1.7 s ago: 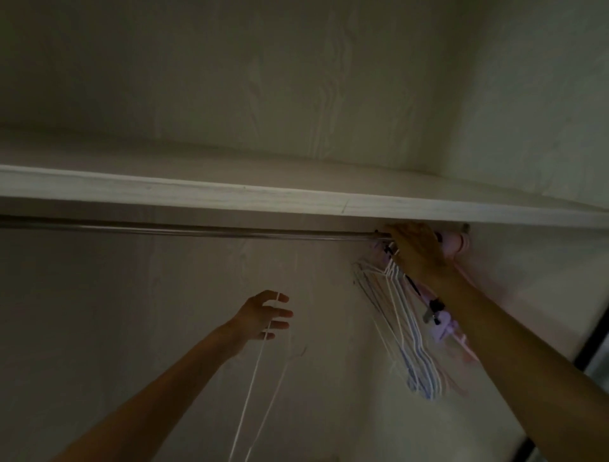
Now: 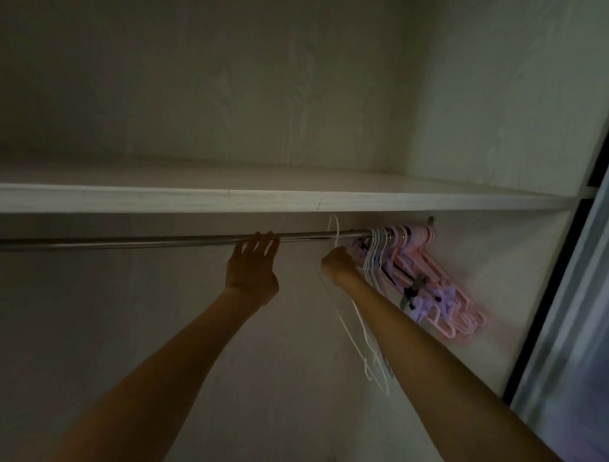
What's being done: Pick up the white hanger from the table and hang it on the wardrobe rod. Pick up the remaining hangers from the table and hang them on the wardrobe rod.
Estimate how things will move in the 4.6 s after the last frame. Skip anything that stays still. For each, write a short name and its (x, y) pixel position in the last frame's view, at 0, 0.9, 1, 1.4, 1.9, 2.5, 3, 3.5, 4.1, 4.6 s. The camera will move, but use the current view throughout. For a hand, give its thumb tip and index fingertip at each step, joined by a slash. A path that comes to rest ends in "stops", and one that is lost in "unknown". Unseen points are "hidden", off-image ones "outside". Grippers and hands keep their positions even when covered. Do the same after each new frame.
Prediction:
white wire hanger: (357, 319) (351, 323) (353, 319) (368, 315) (369, 315) hidden hidden hidden hidden hidden
left hand: (275, 267)/(277, 228) (278, 277)/(277, 230) (279, 276)/(277, 229) (279, 278)/(277, 231) (293, 293)/(285, 252) outside outside outside outside outside
right hand: (332, 260)/(343, 256) (326, 244)/(326, 223) (336, 247)/(328, 230) (376, 249)/(370, 234) (408, 301)/(397, 284) outside outside outside outside outside

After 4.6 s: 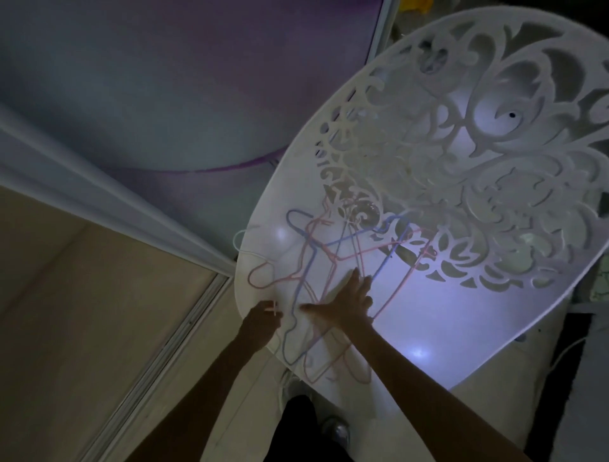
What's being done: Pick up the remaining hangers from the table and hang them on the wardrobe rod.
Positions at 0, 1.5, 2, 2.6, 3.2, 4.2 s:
pink wire hanger: (362, 286) (446, 325) outside hidden hidden hidden
pink wire hanger: (328, 291) (377, 339) outside hidden hidden hidden
left hand: (279, 315)/(276, 306) (385, 306)/(390, 301) unknown
right hand: (302, 306)/(357, 266) (447, 333)/(436, 292) unknown

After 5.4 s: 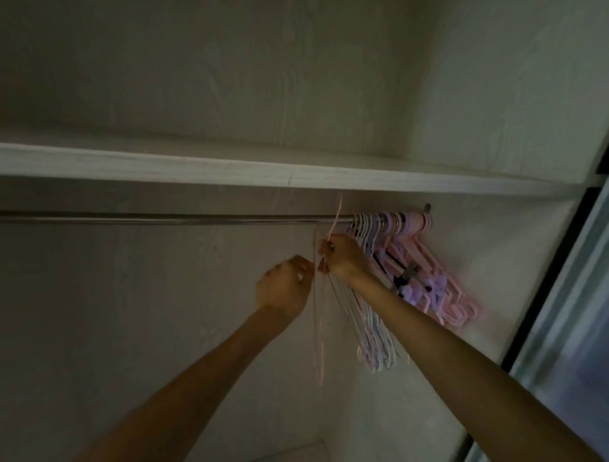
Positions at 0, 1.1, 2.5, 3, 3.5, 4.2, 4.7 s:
pink wire hanger: (321, 295) (347, 290) hidden hidden hidden hidden hidden
left hand: (309, 263)/(310, 261) (273, 270)/(273, 210) outside outside outside outside outside
right hand: (322, 240)/(320, 253) (362, 240)/(355, 209) outside outside outside outside outside

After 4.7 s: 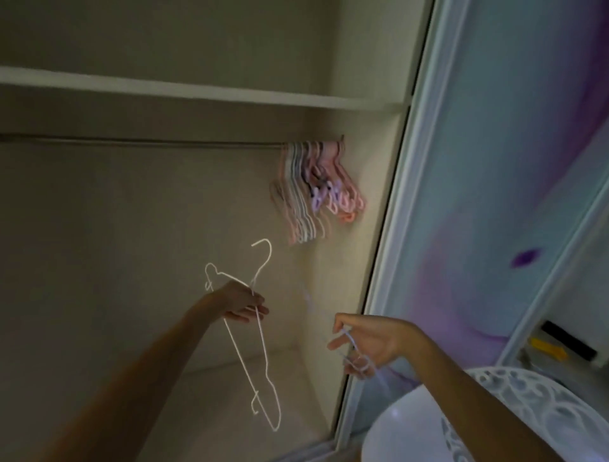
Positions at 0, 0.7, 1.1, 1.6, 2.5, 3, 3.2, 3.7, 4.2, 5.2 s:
blue wire hanger: (350, 348) (261, 207) (250, 197) (250, 207) (286, 208) hidden hidden hidden hidden hidden
white wire hanger: (245, 338) (193, 244) (203, 238) (199, 241) (199, 235) (240, 224) (234, 216) (263, 208) (238, 196) (272, 198)
left hand: (262, 299)/(263, 303) (199, 208)/(199, 210) (203, 205)/(202, 207) (201, 206)/(202, 208) (207, 197)/(209, 201) (235, 192)/(236, 203) (245, 183)/(244, 193) (203, 166)/(200, 134) (208, 178)/(200, 136) (212, 184)/(202, 138)
right hand: (332, 335)/(332, 348) (238, 183)/(236, 191) (234, 179)/(231, 193) (239, 204)/(243, 221) (277, 159)/(275, 140) (222, 172)/(224, 186) (239, 170)/(235, 173) (256, 167)/(260, 168) (249, 158)/(248, 144) (279, 171)/(279, 150)

